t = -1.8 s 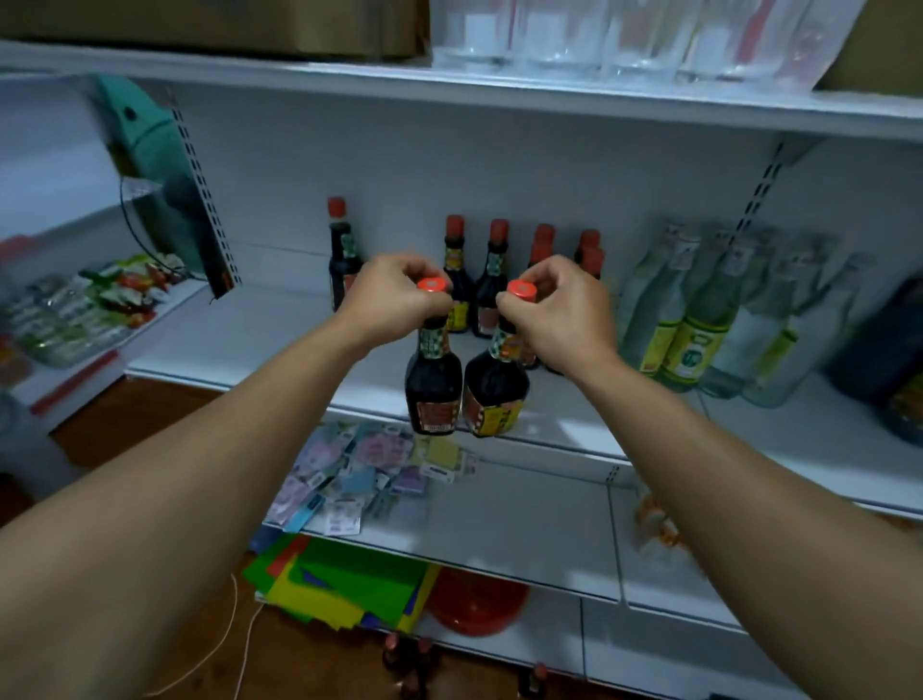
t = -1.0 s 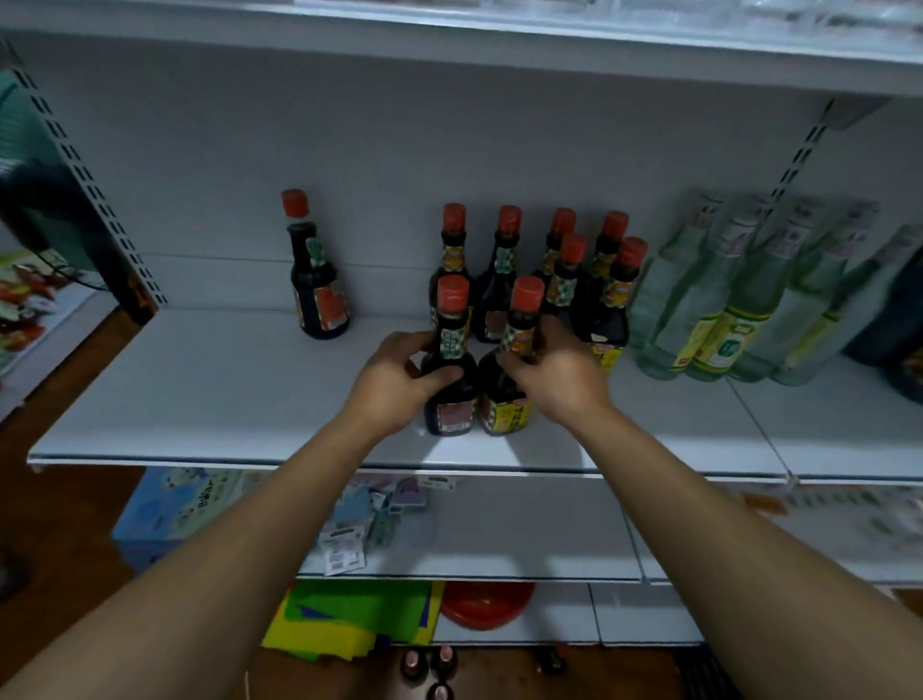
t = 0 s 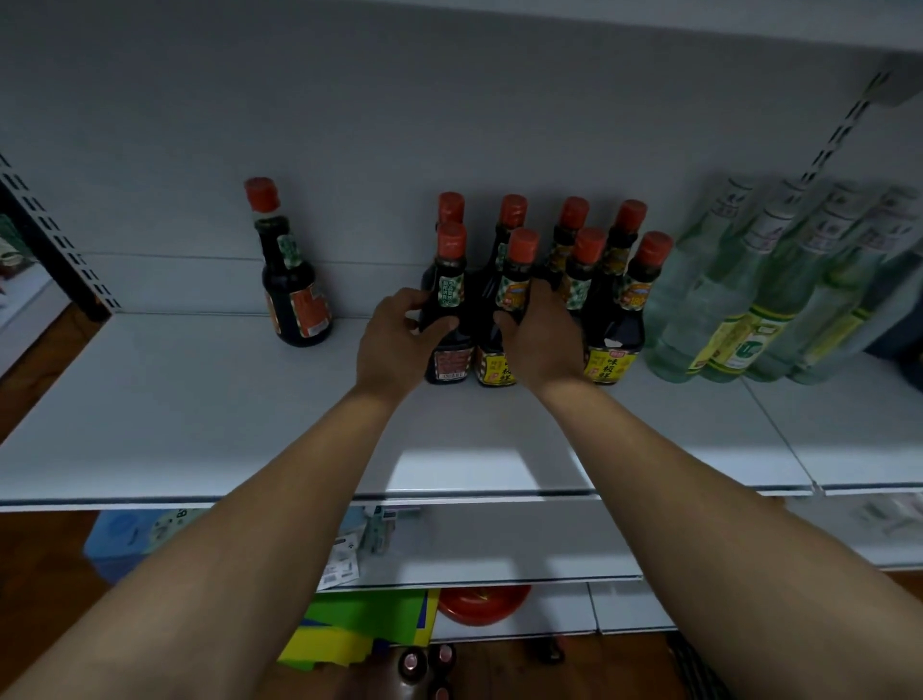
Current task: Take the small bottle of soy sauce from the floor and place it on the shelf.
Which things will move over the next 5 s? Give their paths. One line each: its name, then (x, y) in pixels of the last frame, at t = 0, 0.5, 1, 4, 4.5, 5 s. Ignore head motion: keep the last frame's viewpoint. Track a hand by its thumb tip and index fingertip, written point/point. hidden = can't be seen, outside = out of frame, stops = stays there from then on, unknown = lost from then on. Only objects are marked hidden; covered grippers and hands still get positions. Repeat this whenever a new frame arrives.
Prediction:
round soy sauce bottle with orange label: (440, 693) (440, 693) (440, 693) outside outside outside
square soy sauce bottle with yellow label: (544, 649) (544, 649) (544, 649) (505, 697) outside outside
left hand: (451, 317)/(432, 299) (446, 327)/(429, 307) (430, 369)/(431, 365) outside/(441, 695) outside outside
right hand: (497, 309)/(521, 292) (505, 314)/(515, 292) (515, 336)/(523, 316) outside/(514, 685) outside/(528, 686) (589, 699)/(592, 673)

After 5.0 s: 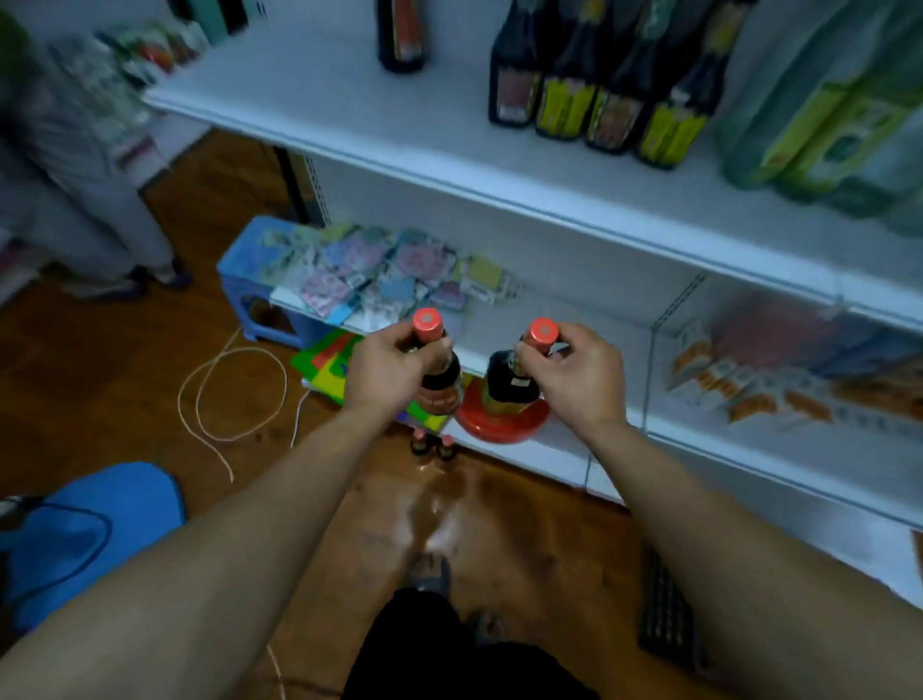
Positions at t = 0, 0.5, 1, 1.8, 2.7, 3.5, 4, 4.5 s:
round soy sauce bottle with orange label: (437, 372) (398, 177) (374, 48) (390, 37) (364, 21) outside outside outside
square soy sauce bottle with yellow label: (515, 375) (501, 203) (488, 73) (508, 79) (502, 67) (517, 65) stops
round soy sauce bottle with orange label: (401, 29) (401, 29) (401, 29) (401, 29) (401, 29) (401, 29) (403, 1) (420, 2)
left hand: (451, 343)/(438, 333) (429, 66)/(417, 71) outside (415, 59)/(418, 21) (383, 41)/(379, 8) outside outside outside
right hand: (521, 345)/(532, 341) (523, 88)/(544, 127) outside (488, 65)/(535, 63) (483, 58)/(521, 59) outside/(396, 7) outside (395, 6)/outside

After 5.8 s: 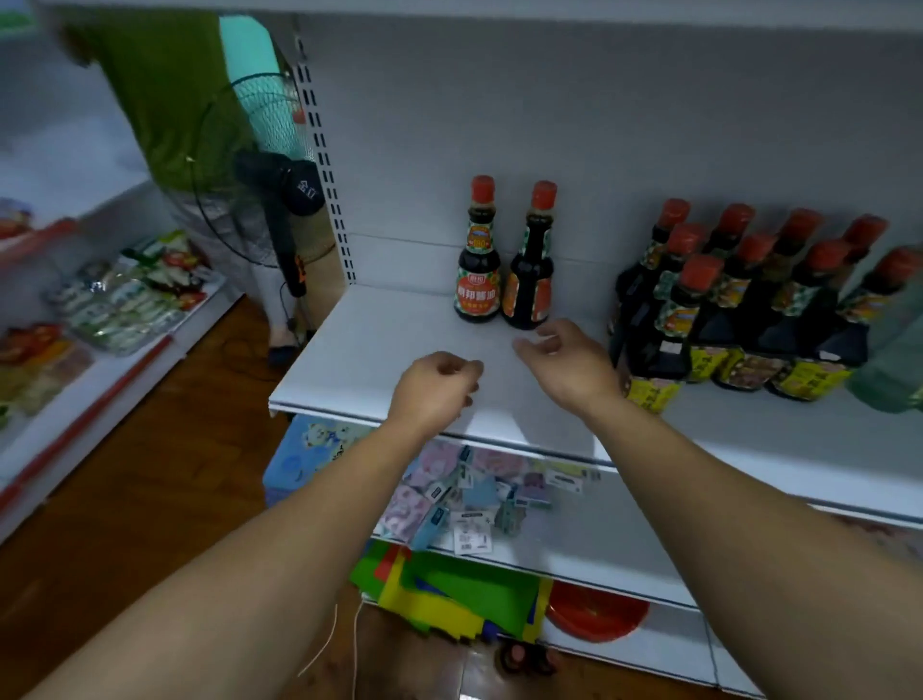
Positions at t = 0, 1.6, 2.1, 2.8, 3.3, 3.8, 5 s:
round soy sauce bottle with checkered orange label: (512, 658) (512, 658) (503, 661) (491, 665) (445, 593) (452, 464) (465, 348)
round soy sauce bottle with checkered orange label: (541, 661) (541, 661) (539, 675) (533, 674) (510, 646) (545, 496) (527, 343)

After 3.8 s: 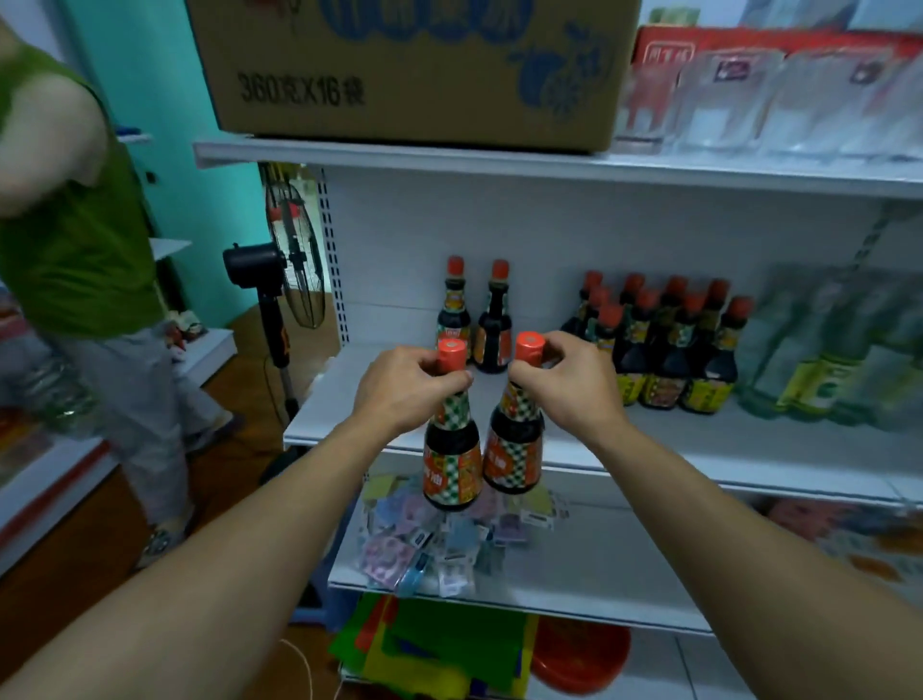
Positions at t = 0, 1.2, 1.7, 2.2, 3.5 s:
round soy sauce bottle with checkered orange label: (451, 440) (450, 378) (439, 353) (450, 340) (453, 338)
round soy sauce bottle with checkered orange label: (516, 427) (498, 365) (487, 345) (488, 335) (495, 333)
left hand: (474, 371)/(459, 380) (459, 370)/(451, 348) (446, 348)/(439, 332) (453, 339)/(446, 324) (455, 336)/(439, 328)
right hand: (513, 362)/(529, 372) (489, 370)/(510, 353) (483, 348)/(500, 338) (484, 341)/(500, 330) (489, 343)/(501, 331)

